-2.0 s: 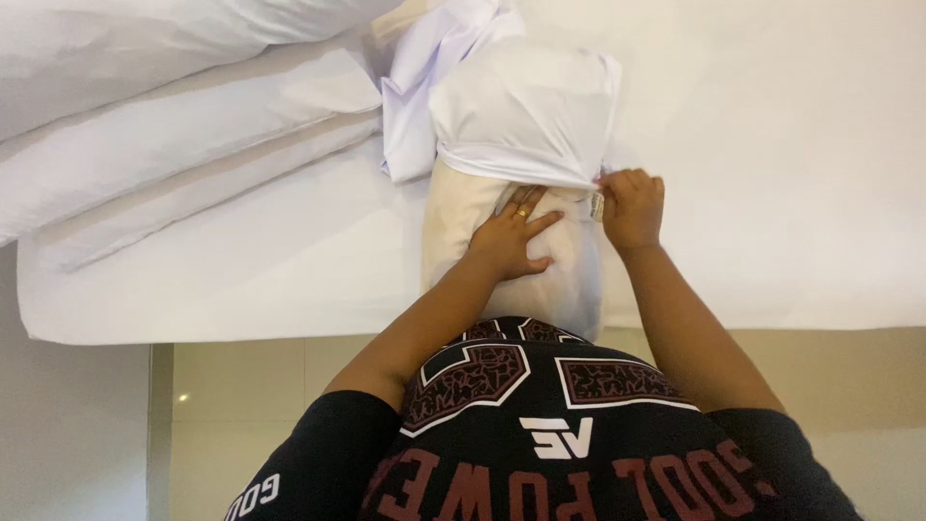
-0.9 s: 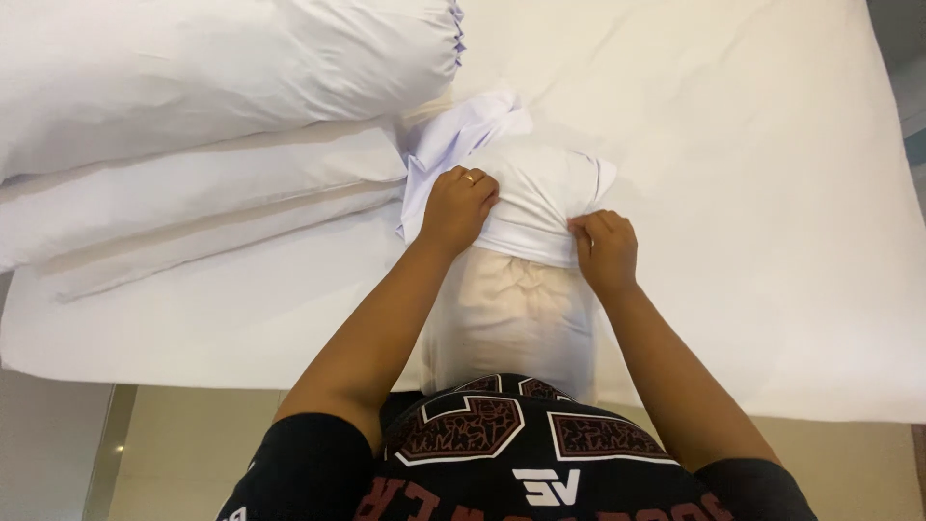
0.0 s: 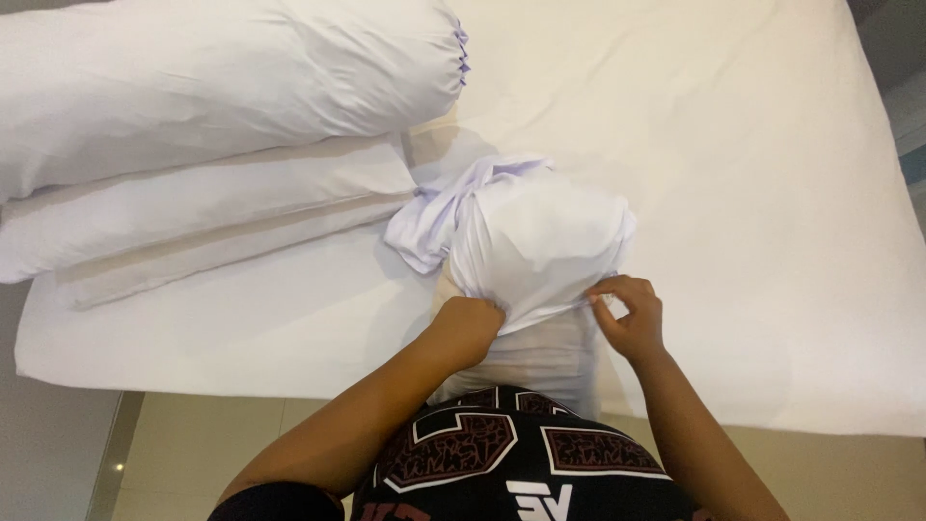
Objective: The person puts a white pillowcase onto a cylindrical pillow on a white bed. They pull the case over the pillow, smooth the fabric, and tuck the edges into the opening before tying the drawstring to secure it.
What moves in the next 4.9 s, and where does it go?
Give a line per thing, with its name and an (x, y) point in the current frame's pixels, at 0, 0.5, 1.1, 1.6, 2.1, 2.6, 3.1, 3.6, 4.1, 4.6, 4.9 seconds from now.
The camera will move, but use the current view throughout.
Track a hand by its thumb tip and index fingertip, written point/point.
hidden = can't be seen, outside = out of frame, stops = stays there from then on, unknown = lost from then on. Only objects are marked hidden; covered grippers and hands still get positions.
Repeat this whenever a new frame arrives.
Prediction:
cream cylindrical bolster pillow: (528, 344) (521, 351) (536, 345) (518, 330) (523, 314) (523, 319) (458, 305) (500, 336) (492, 350) (492, 343) (500, 348)
white drawstring pillowcase: (524, 243) (531, 258) (542, 269) (548, 152) (616, 141) (544, 184) (529, 219) (553, 157) (530, 182) (519, 183) (522, 183)
left hand: (489, 328)/(488, 329) (530, 261)/(527, 216) (565, 365)/(580, 319) (540, 256)/(538, 207) (554, 274)/(558, 227) (563, 268)/(566, 221) (564, 307)/(572, 261) (557, 307)/(560, 260) (424, 210)/(425, 198) (435, 222)/(433, 233) (435, 231)/(431, 234)
right hand: (591, 295)/(592, 298) (558, 203)/(558, 202) (533, 215)/(542, 186) outside unknown

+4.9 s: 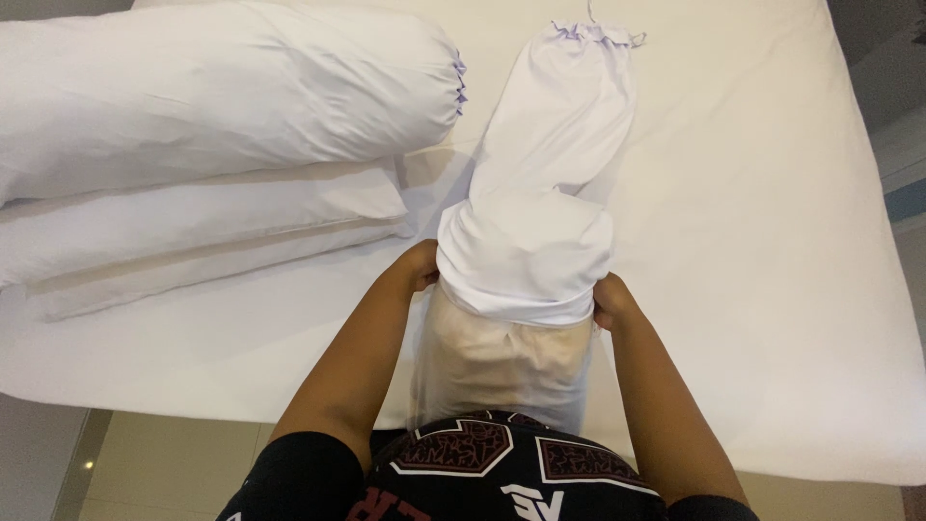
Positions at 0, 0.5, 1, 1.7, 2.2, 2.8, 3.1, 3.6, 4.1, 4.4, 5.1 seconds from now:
cream cylindrical bolster pillow: (509, 355) (512, 386) (507, 338) (499, 345) (512, 361) (509, 357) (510, 368) (517, 354) (517, 368) (516, 365) (525, 344)
white drawstring pillowcase: (538, 195) (546, 237) (535, 201) (542, 203) (540, 210) (535, 211) (538, 215) (543, 210) (545, 217) (548, 214) (549, 194)
left hand: (452, 237)/(447, 239) (441, 256)/(438, 247) (427, 283)/(430, 269) (497, 281)/(499, 270) (498, 321)/(500, 306) (487, 322)/(480, 320) (478, 354)/(475, 349) (480, 277)/(478, 274) (477, 329)/(475, 329) (484, 317)/(484, 310) (481, 322)/(473, 319)
right hand: (594, 259)/(583, 263) (609, 293)/(600, 297) (580, 318)/(576, 324) (543, 329)/(536, 325) (545, 345)/(546, 342) (555, 325)/(539, 316) (546, 348)/(541, 343) (571, 278)/(571, 278) (581, 320)/(583, 319) (575, 334)/(577, 333) (563, 359)/(591, 324)

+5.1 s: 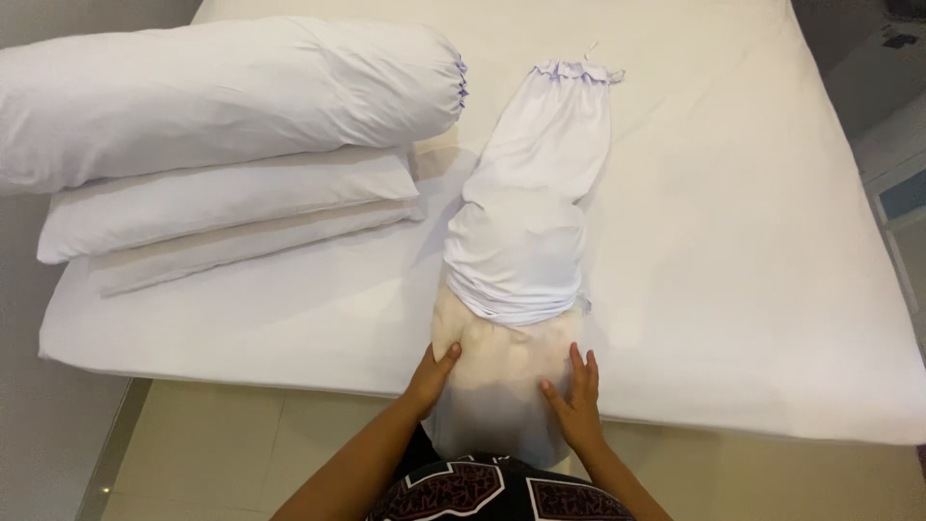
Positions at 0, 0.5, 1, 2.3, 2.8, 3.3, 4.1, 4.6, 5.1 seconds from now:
cream cylindrical bolster pillow: (506, 362) (512, 353) (556, 348) (519, 379) (501, 412) (502, 408) (499, 385) (499, 380) (493, 385)
white drawstring pillowcase: (528, 210) (500, 210) (578, 221) (493, 268) (488, 263) (496, 253) (485, 238) (486, 249) (494, 255)
left hand: (457, 344)/(451, 338) (521, 418)/(490, 375) (571, 431)/(572, 374) (443, 327)/(414, 301) (383, 206)/(388, 199) (538, 88)/(581, 53) (475, 339)/(473, 342) (466, 346)/(462, 343) (441, 295)/(440, 289)
right hand: (541, 382)/(572, 345) (581, 349)/(567, 324) (637, 393)/(625, 377) (505, 285)/(505, 252) (497, 195)/(504, 187) (586, 225)/(598, 193) (545, 325)/(546, 331) (551, 348)/(549, 346) (558, 320)/(556, 321)

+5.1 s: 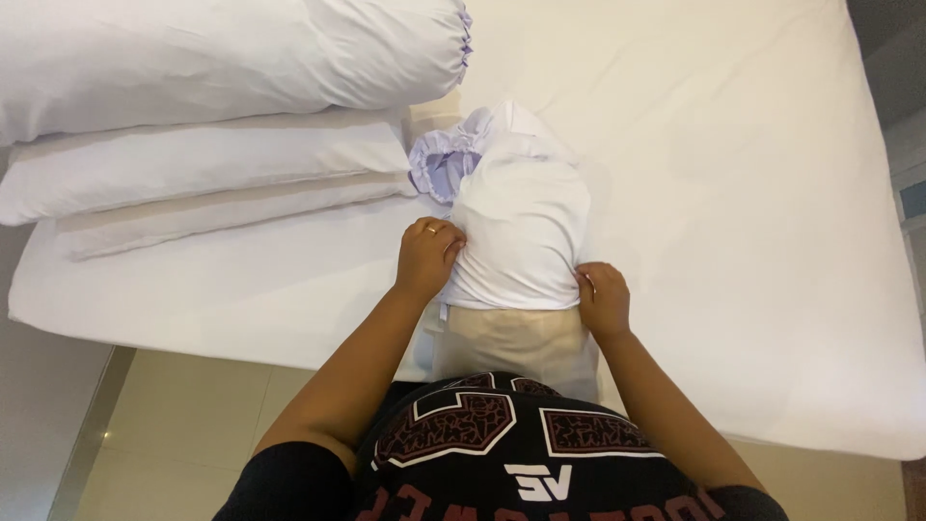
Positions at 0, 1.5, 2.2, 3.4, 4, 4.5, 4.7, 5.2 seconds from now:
cream cylindrical bolster pillow: (514, 333) (510, 320) (510, 332) (516, 348) (516, 332) (514, 351) (511, 356) (515, 341)
white drawstring pillowcase: (514, 210) (500, 195) (500, 214) (518, 233) (523, 218) (519, 236) (515, 239) (517, 229)
left hand: (463, 244)/(461, 238) (502, 257)/(510, 228) (494, 307)/(493, 311) (459, 279)/(462, 277) (464, 257)/(466, 242) (466, 241)/(466, 240) (474, 253)/(470, 254) (467, 265)/(470, 257)
right hand: (578, 274)/(576, 275) (532, 250)/(524, 238) (535, 296)/(528, 301) (586, 298)/(581, 299) (599, 287)/(591, 287) (590, 265)/(588, 267) (588, 300)/(587, 303) (587, 291)/(590, 286)

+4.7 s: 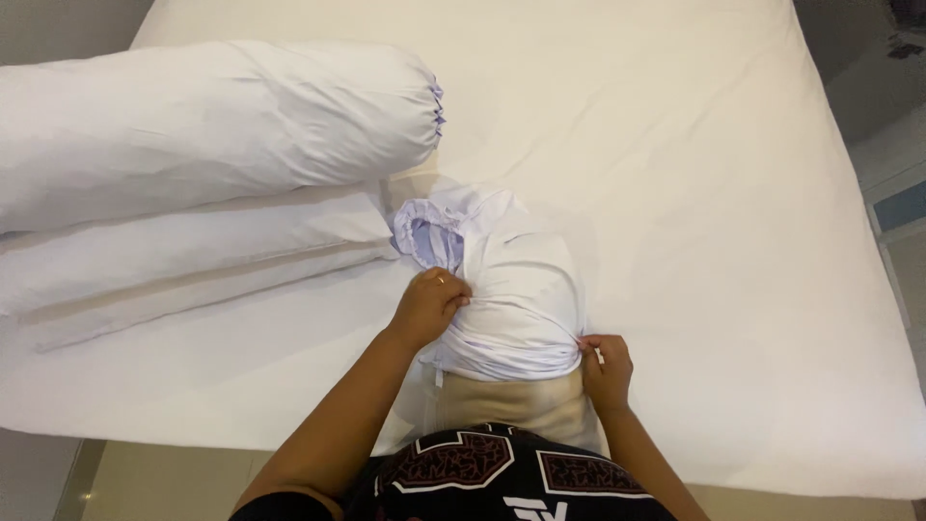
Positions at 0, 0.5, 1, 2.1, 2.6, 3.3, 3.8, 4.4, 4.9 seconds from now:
cream cylindrical bolster pillow: (509, 398) (512, 383) (508, 350) (501, 370) (509, 368) (520, 379) (496, 370) (515, 379) (516, 396)
white drawstring pillowcase: (506, 282) (507, 273) (505, 241) (509, 258) (510, 254) (520, 267) (510, 254) (517, 253) (523, 275)
left hand: (467, 298)/(464, 299) (462, 310)/(464, 302) (477, 324)/(482, 315) (537, 281)/(535, 253) (530, 290)/(523, 255) (523, 292)/(527, 255) (453, 325)/(459, 314) (465, 343)/(471, 332) (455, 384)/(463, 376)
right hand: (582, 337)/(580, 340) (580, 329)/(582, 324) (541, 326)/(533, 328) (528, 347)/(522, 350) (546, 332)/(551, 336) (577, 379)/(580, 386) (498, 331)/(493, 328) (482, 282)/(480, 273) (478, 331)/(468, 318)

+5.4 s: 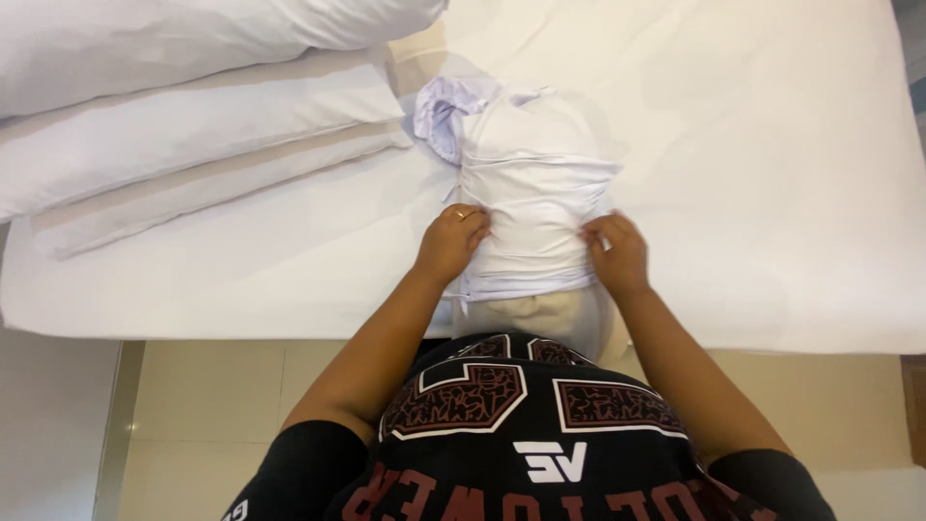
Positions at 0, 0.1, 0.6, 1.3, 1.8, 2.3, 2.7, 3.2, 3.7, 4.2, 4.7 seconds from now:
cream cylindrical bolster pillow: (528, 311) (526, 314) (523, 327) (529, 333) (522, 332) (528, 309) (522, 362) (498, 367) (461, 290) (473, 300) (504, 297)
white drawstring pillowcase: (528, 188) (529, 189) (532, 209) (531, 209) (519, 215) (514, 183) (514, 230) (538, 203) (453, 120) (512, 186) (501, 173)
left hand: (487, 233)/(489, 222) (487, 231)/(483, 229) (481, 296)/(479, 290) (476, 251)/(473, 251) (465, 266)/(448, 248) (460, 249)/(466, 258) (456, 290)/(469, 294) (464, 315)/(478, 307) (534, 274)/(539, 267) (573, 290)/(577, 283) (469, 264)/(473, 255)
right hand: (581, 236)/(586, 231) (576, 254)/(578, 253) (579, 306)/(583, 306) (595, 269)/(594, 268) (586, 283)/(592, 253) (588, 231)/(589, 235) (591, 285)/(591, 274) (564, 329)/(585, 281) (610, 205)/(603, 196) (603, 253)/(580, 262) (609, 238)/(573, 244)

